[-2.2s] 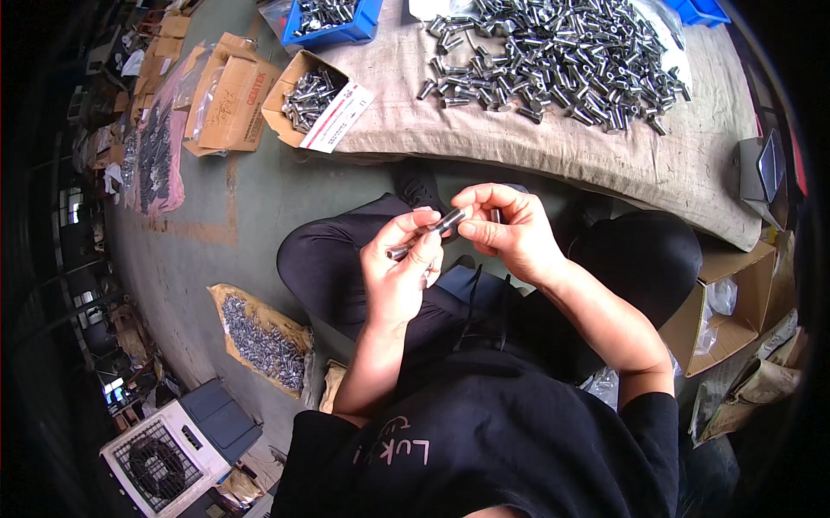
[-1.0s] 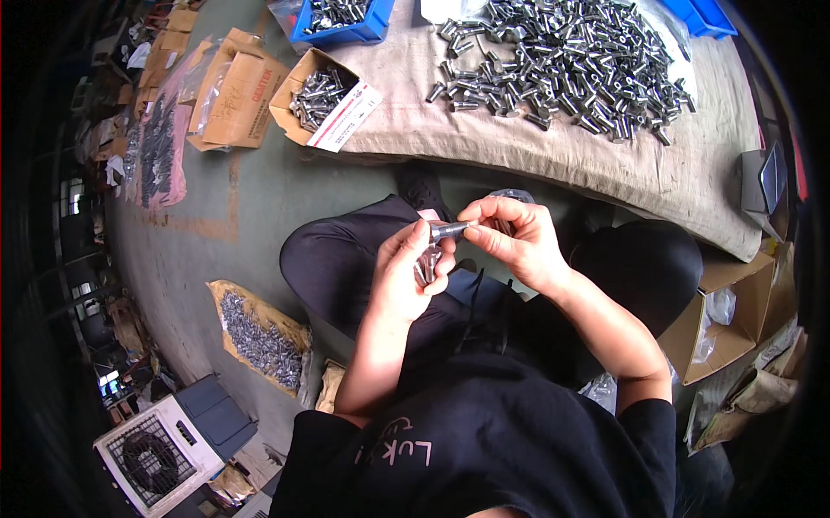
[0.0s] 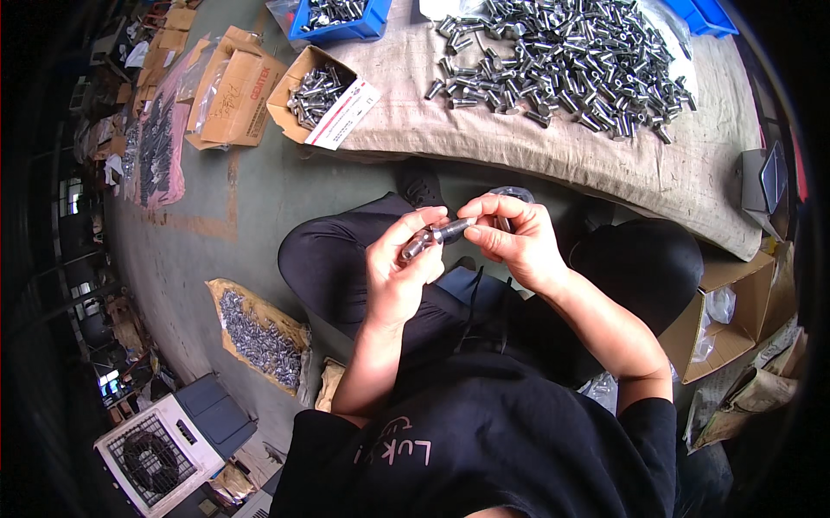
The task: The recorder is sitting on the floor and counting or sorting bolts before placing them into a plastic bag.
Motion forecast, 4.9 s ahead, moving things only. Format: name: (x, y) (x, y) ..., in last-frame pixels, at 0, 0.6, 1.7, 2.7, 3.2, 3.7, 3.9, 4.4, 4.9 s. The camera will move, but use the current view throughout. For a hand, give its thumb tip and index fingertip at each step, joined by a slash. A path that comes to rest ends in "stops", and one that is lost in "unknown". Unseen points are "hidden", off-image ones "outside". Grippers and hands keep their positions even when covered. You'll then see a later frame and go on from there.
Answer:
handful of steel bolts: (432, 237) (434, 235) (442, 234) (484, 234) (456, 247) (458, 243) (458, 234) (469, 231) (469, 229)
left hand: (438, 247)/(439, 213) (440, 240)/(439, 213) (438, 245)/(436, 213) (437, 233)/(442, 209) (420, 208)/(448, 203) (412, 210)/(421, 195) (407, 206)/(423, 198) (436, 243)/(438, 220) (437, 246)/(431, 215)
right hand: (469, 230)/(461, 215) (473, 226)/(465, 211) (467, 231)/(456, 222) (490, 209)/(481, 208) (448, 263)/(448, 239) (450, 250)/(454, 243) (461, 241)/(462, 229) (463, 242)/(462, 221) (468, 238)/(464, 221)

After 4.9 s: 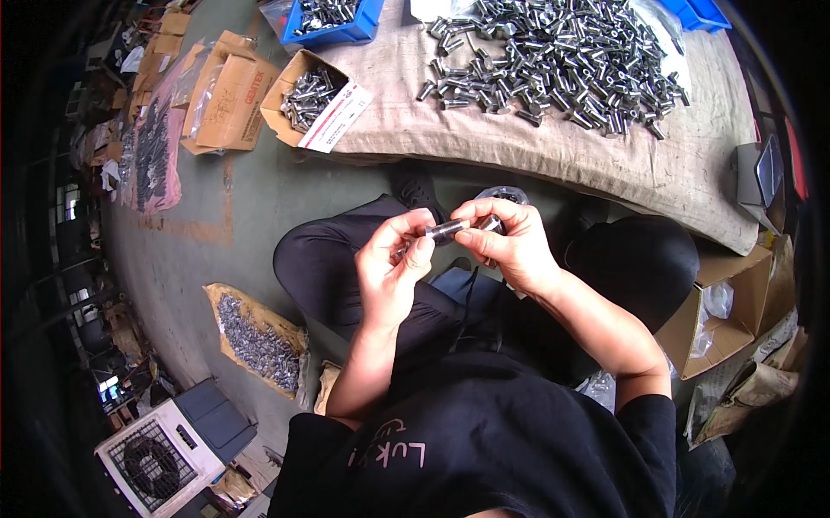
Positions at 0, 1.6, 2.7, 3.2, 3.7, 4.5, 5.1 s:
handful of steel bolts: (460, 229) (470, 223) (476, 226) (475, 250) (480, 227) (484, 235) (488, 236)
left hand: (429, 247)/(423, 216) (428, 232)/(429, 215) (414, 226)/(417, 202) (434, 224)/(436, 214) (434, 227)/(434, 214) (441, 235)/(431, 212) (443, 228)/(435, 205)
right hand: (460, 238)/(456, 221) (460, 234)/(456, 214) (482, 208)/(473, 208) (452, 235)/(449, 227) (460, 234)/(457, 215) (470, 228)/(458, 218) (481, 194)/(474, 211)

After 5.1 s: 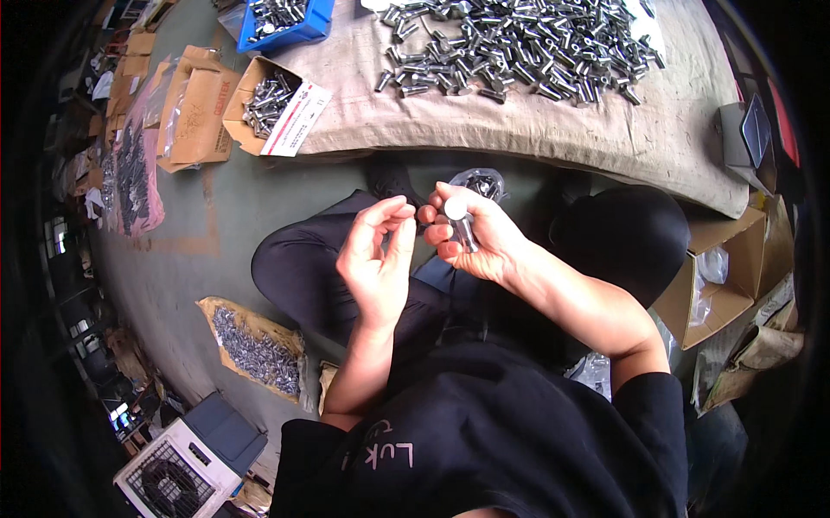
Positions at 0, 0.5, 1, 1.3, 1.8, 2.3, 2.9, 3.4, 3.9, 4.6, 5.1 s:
handful of steel bolts: (459, 224) (460, 221) (479, 211) (505, 215) (479, 200) hidden hidden hidden hidden hidden hidden
handful of steel bolts: hidden hidden hidden hidden hidden hidden hidden (495, 26) (478, 14) (448, 86) (410, 184)
left hand: (410, 221)/(398, 199) (404, 221)/(401, 201) (390, 219)/(388, 203) (420, 206)/(409, 192) (456, 195)/(453, 193) (448, 154)/(442, 143) (540, 34)/outside (511, 31)/(507, 18) outside (420, 42)/(446, 39) (386, 148)/(415, 142)
right hand: (448, 181)/(442, 199) (452, 180)/(438, 194) (482, 179)/(473, 180) (506, 192)/(495, 190) (480, 187)/(479, 189) (509, 226)/(507, 223) (486, 234)/(483, 224) (491, 238)/(486, 230) (487, 229)/(483, 221) (485, 94)/(497, 74) (447, 146)/(426, 145)

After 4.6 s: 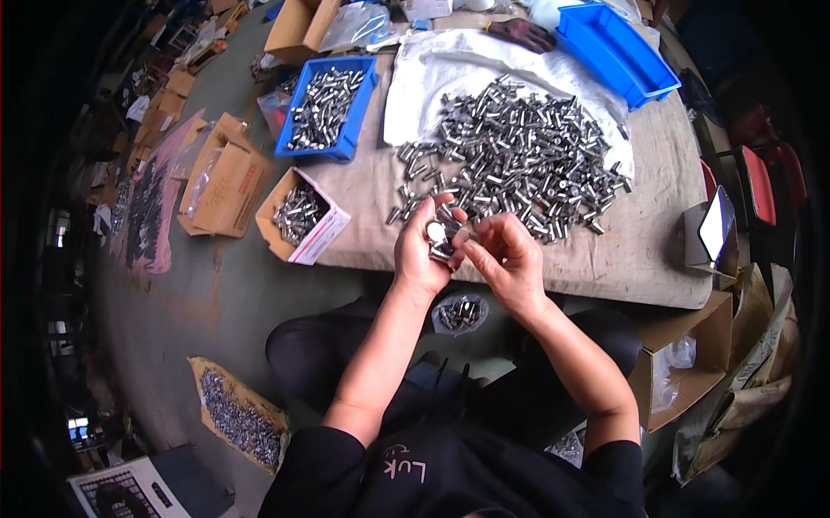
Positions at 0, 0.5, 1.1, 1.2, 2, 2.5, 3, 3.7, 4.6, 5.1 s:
handful of steel bolts: (442, 237) (406, 311) (399, 335) (400, 336) (410, 341) (409, 335) (391, 326) (380, 331) (385, 357) (380, 357)
left hand: (425, 199)/(444, 196) (392, 282)/(413, 279) (412, 337)/(403, 323) (413, 336)/(403, 322) (415, 340)/(415, 326) (414, 338)/(413, 322) (404, 326)/(400, 312) (395, 332)/(386, 312) (374, 324)/(394, 316) (375, 324)/(389, 321)
right hand: (467, 249)/(478, 233) (436, 289)/(421, 285) (425, 318)/(407, 322) (425, 320)/(407, 322) (420, 339)/(403, 312) (418, 338)/(401, 315) (422, 318)/(416, 325) (397, 315)/(395, 312) (402, 344)/(393, 328) (410, 335)/(422, 329)

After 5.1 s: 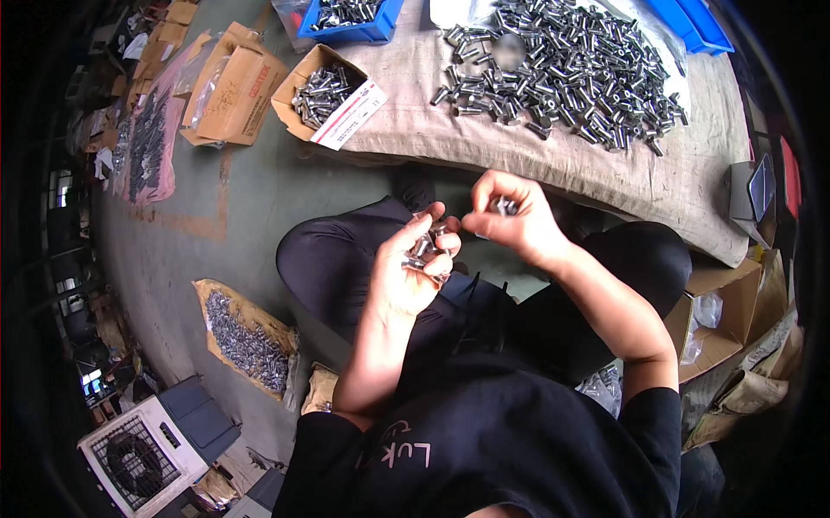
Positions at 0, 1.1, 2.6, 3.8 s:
handful of steel bolts: (427, 251) (430, 256) (441, 259) (446, 252)
left hand: (421, 211)/(438, 208) (398, 209)/(443, 220) (395, 202)/(451, 198) (424, 212)/(444, 214)
right hand: (468, 224)/(484, 217) (464, 229)/(459, 221) (488, 208)/(481, 208) (467, 218)/(470, 215)

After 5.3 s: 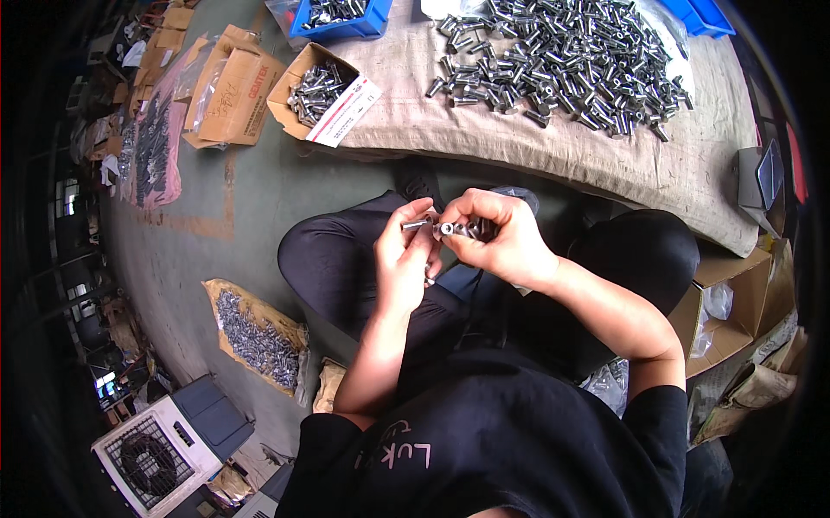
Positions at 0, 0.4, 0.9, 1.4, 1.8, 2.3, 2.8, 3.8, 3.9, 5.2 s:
handful of steel bolts: (463, 229) (483, 231) (490, 219) (476, 216) (467, 224) (467, 229) (484, 219) (458, 244) (461, 231) (430, 260)
left hand: (427, 221)/(429, 203) (445, 237)/(438, 217) (395, 204)/(419, 207) (409, 215)/(414, 197) (405, 212)/(418, 198) (417, 209)/(434, 201) (420, 240)/(427, 208) (405, 200)/(467, 176) (418, 199)/(476, 178) (414, 216)/(439, 208)
right hand: (452, 237)/(450, 228) (479, 201)/(462, 199) (484, 188)/(479, 190) (452, 225)/(452, 219) (451, 237)/(447, 222) (450, 235)/(443, 214) (485, 202)/(462, 200) (449, 252)/(444, 239) (450, 243)/(447, 228) (475, 212)/(459, 200)

